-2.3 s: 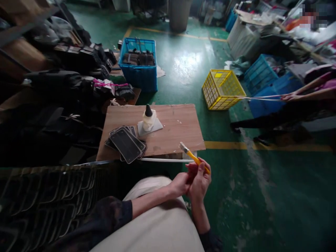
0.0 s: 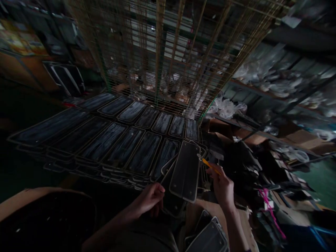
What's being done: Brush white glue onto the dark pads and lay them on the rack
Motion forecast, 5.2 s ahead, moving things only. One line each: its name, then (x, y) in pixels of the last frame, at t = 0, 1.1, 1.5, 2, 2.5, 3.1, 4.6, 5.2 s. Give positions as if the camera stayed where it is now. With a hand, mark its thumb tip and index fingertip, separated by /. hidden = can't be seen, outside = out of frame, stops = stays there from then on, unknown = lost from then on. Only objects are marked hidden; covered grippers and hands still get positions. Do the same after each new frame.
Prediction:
yellow-handled brush: (209, 165) (207, 189) (203, 150) (195, 186) (195, 149) (189, 168) (201, 153) (202, 189)
left hand: (168, 192)/(164, 192) (175, 182)/(172, 187) (174, 177)/(170, 182) stops
right hand: (213, 171)/(210, 165) (214, 191)/(208, 186) (203, 153)/(200, 150) (201, 192)/(195, 186) (200, 150)/(197, 149) (195, 169)/(190, 167) (205, 157)/(201, 154) (211, 194)/(204, 189)

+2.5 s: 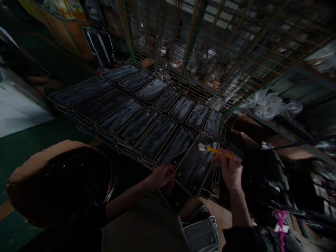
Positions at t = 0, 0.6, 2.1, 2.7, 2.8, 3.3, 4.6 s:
yellow-handled brush: (214, 150) (201, 171) (222, 159) (212, 202) (213, 206) (211, 195) (235, 170)
left hand: (179, 174)/(174, 175) (179, 174)/(174, 175) (179, 175)/(174, 177) (180, 176)/(174, 177) (180, 176)/(174, 177) (182, 176)/(175, 177) (186, 176)/(182, 172)
right hand: (221, 155)/(218, 151) (209, 175)/(203, 171) (226, 164)/(221, 159) (221, 212)/(214, 202) (224, 217)/(215, 205) (222, 205)/(215, 196) (239, 175)/(234, 169)

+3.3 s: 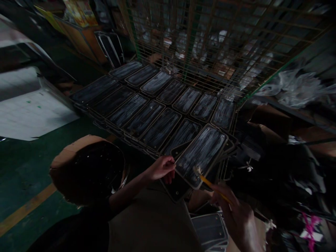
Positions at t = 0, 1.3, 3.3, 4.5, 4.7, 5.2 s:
yellow-handled brush: (210, 184) (241, 161) (225, 152) (206, 175) (196, 187) (194, 184)
dark pad with pale edging: (201, 155) (202, 156) (107, 98) stops
dark pad with pale edging: (178, 187) (178, 187) (178, 187) (189, 164) (189, 164) (191, 159)
left hand: (180, 165)/(174, 166) (184, 165)/(182, 162) (94, 117)/(96, 121) (161, 172)/(157, 179) (161, 170)/(158, 176) (164, 164)/(162, 171)
right hand: (221, 195)/(214, 185) (245, 165)/(240, 160) (207, 157)/(213, 150) (207, 182)/(206, 176) (203, 195)/(201, 188) (196, 193)/(194, 185)

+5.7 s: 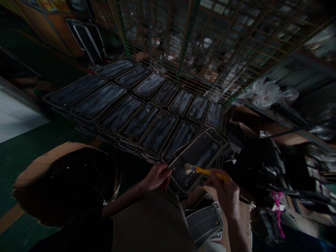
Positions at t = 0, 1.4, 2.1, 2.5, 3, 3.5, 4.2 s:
yellow-handled brush: (206, 172) (217, 148) (219, 142) (216, 142) (217, 165) (211, 189) (219, 182)
right hand: (213, 175)/(211, 171) (222, 150)/(221, 150) (222, 144)/(223, 144) (222, 144)/(221, 144) (219, 170)/(219, 166) (216, 195)/(214, 191) (226, 187)/(226, 184)

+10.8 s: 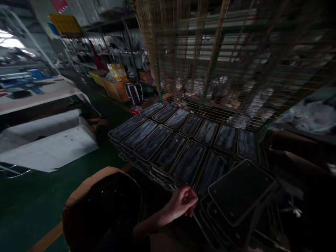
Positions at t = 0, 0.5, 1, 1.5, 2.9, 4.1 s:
yellow-handled brush: hidden hidden (314, 217) (285, 184) (276, 175) (244, 185)
dark pad with pale edging: (242, 191) (242, 191) (242, 191) (236, 189) stops
left hand: (198, 198)/(194, 199) (200, 192)/(197, 196) (208, 190)/(202, 196) (213, 187)/(207, 188) (212, 187)/(207, 190) (211, 185)/(207, 189)

